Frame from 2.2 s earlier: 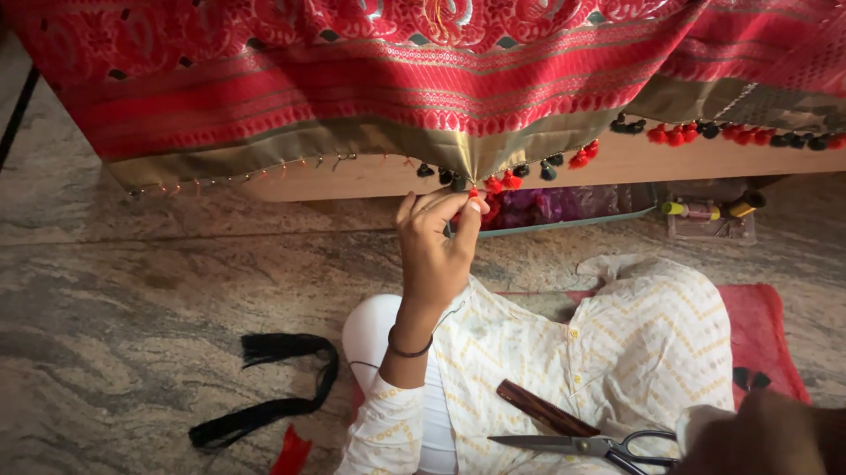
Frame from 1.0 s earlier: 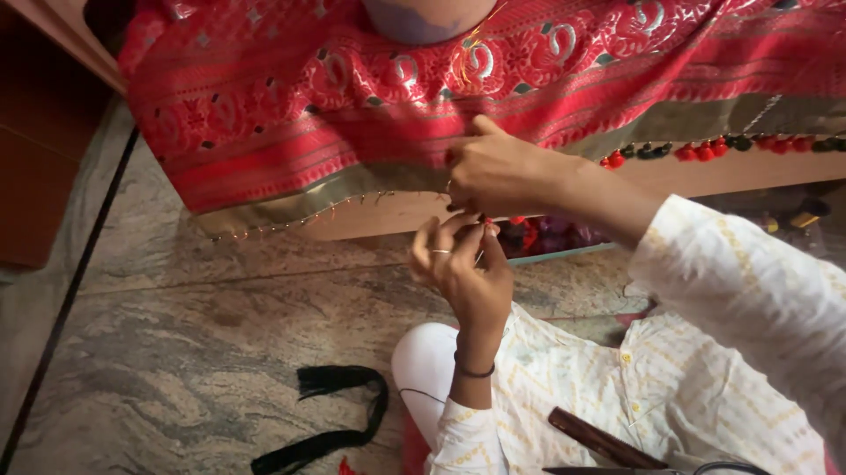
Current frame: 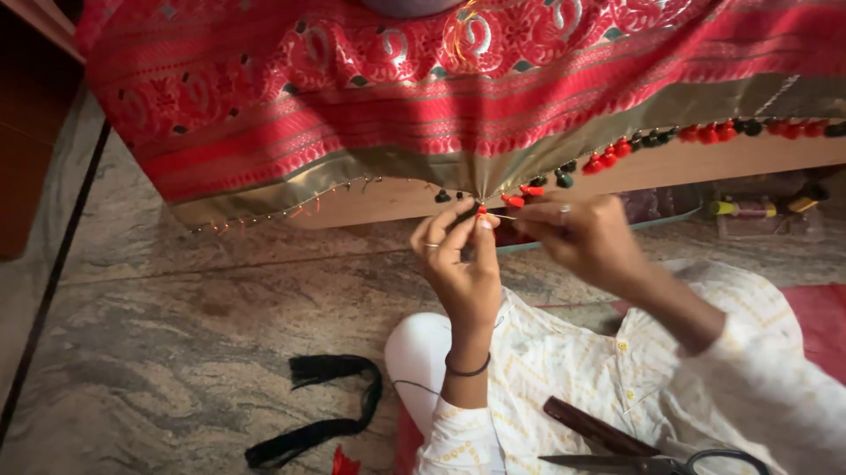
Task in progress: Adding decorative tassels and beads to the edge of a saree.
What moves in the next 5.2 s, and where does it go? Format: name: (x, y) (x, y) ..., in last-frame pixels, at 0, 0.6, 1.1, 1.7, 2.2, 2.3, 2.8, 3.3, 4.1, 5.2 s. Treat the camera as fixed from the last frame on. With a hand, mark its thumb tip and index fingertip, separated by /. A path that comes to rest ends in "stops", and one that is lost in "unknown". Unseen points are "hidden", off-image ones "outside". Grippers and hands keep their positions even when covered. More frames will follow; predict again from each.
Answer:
red thread tassel: (482, 211) (484, 215) (486, 218) (482, 219) (486, 206) (486, 208) (491, 212) (498, 220) (501, 222) (509, 212)
needle with gold thread: (504, 216) hidden hidden hidden hidden hidden (498, 259) hidden hidden (506, 241)
left hand: (485, 224)/(493, 220) (483, 227)/(486, 222) (491, 231)/(498, 228) (487, 232)/(489, 227) (486, 220)/(483, 213) (493, 222)/(485, 212) (493, 221)/(493, 228) (503, 233)/(495, 234) (499, 226)/(496, 221) (501, 212)/(504, 213)
right hand: (526, 226)/(518, 213) (480, 217)/(462, 200) (526, 235)/(515, 224) (504, 235)/(483, 221) (517, 228)/(499, 211) (515, 243)/(486, 221) (511, 193)/(516, 198) (506, 213)/(501, 216) (514, 218)/(514, 214) (522, 220)/(524, 220)

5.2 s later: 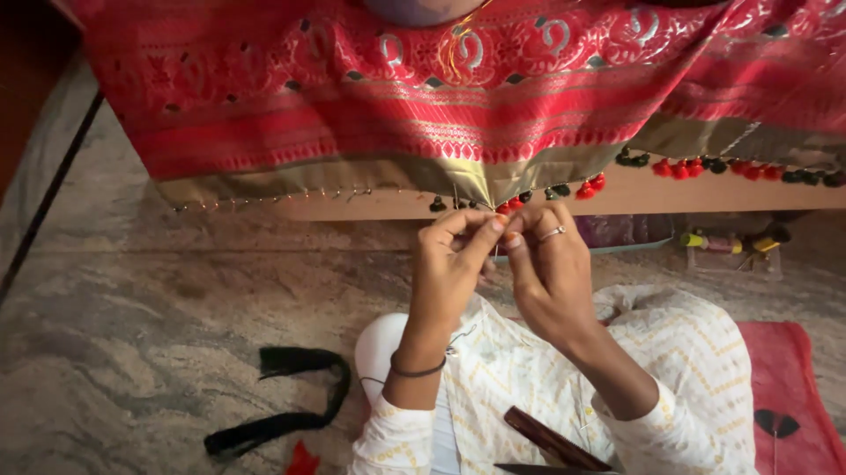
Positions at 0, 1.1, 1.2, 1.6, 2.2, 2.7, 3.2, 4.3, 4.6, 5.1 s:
black-handled scissors: (562, 471) (562, 471) (562, 471) (562, 471) (562, 471) outside outside (609, 352) (600, 346) (598, 341)
red thread tassel: (501, 220) hidden hidden (492, 231) (519, 240) (514, 243) (485, 238) (479, 220) (480, 217) (491, 206)
left hand: (493, 219)/(496, 221) (485, 225)/(479, 220) (496, 222)/(491, 218) (487, 218)/(488, 222) (486, 222)/(507, 232) (503, 222)/(505, 252) (504, 237)/(478, 246) (468, 233)/(471, 233) (464, 234)/(467, 236) (468, 229)/(464, 229)
right hand: (513, 229)/(515, 229) (503, 225)/(499, 212) (507, 219)/(504, 209) (503, 234)/(503, 219) (548, 213)/(546, 209) (546, 219)/(543, 216) outside (637, 409)/(643, 411) (613, 384)/(624, 395) (607, 380)/(621, 396)

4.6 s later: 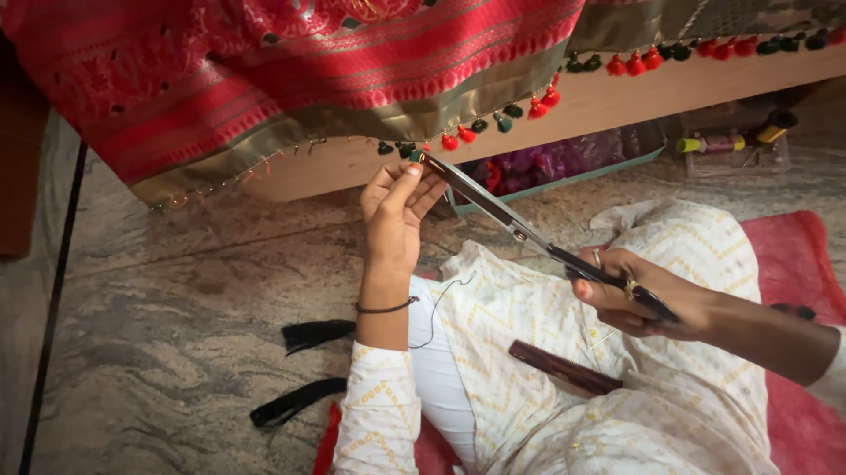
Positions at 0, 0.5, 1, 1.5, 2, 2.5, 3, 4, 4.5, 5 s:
black-handled scissors: (545, 245) (544, 241) (578, 175) (556, 151) (560, 154) (637, 368) (613, 407) (617, 404) (617, 404) (593, 335)
brown comb: (564, 369) (564, 369) (564, 369) (564, 369) (564, 369) (564, 369) (567, 361) (519, 101) (600, 319) (593, 328)
red thread tassel: (426, 149) (440, 138) (440, 138) (440, 138) (440, 138) (440, 138) (440, 138) (432, 155) (430, 159) (421, 143)
needle with gold thread: hidden hidden (440, 171) (425, 184) (438, 195) hidden hidden hidden hidden hidden
left hand: (411, 169)/(415, 171) (420, 166)/(417, 167) (452, 194)/(454, 181) (430, 206)/(438, 196) (438, 218)/(444, 210) (574, 326)/(576, 318) (441, 160)/(443, 159) (424, 129)/(438, 129) (419, 137)/(436, 136) (420, 152)/(437, 151)
right hand: (577, 285)/(596, 297) (573, 284)/(594, 299) (663, 212)/(661, 179) (646, 155)/(629, 126) (643, 156)/(618, 133) (692, 416)/(695, 380) (572, 382)/(576, 357) (486, 162)/(459, 141) (598, 327)/(582, 317) unknown

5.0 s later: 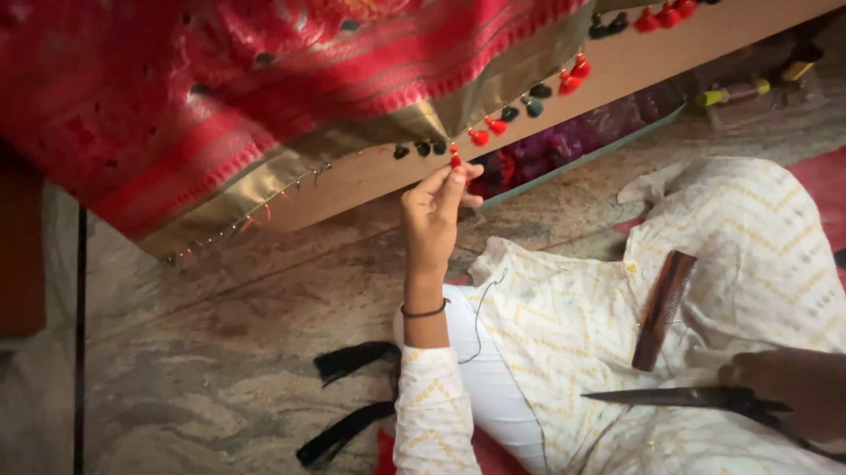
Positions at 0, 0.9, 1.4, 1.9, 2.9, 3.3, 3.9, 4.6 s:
black-handled scissors: (696, 346) (623, 179) (616, 179) (660, 194) (633, 183) (609, 176) (611, 189) (675, 413)
red thread tassel: (456, 162) (454, 170) (447, 171) (456, 130) (467, 175) (463, 173) (454, 147) (454, 147)
left hand: (458, 173)/(474, 169) (454, 182)/(471, 177) (447, 181)/(464, 177) (437, 167)/(436, 157) (468, 179)/(485, 175) (468, 180)/(486, 172) (468, 168)/(481, 163) (468, 186)/(471, 194)

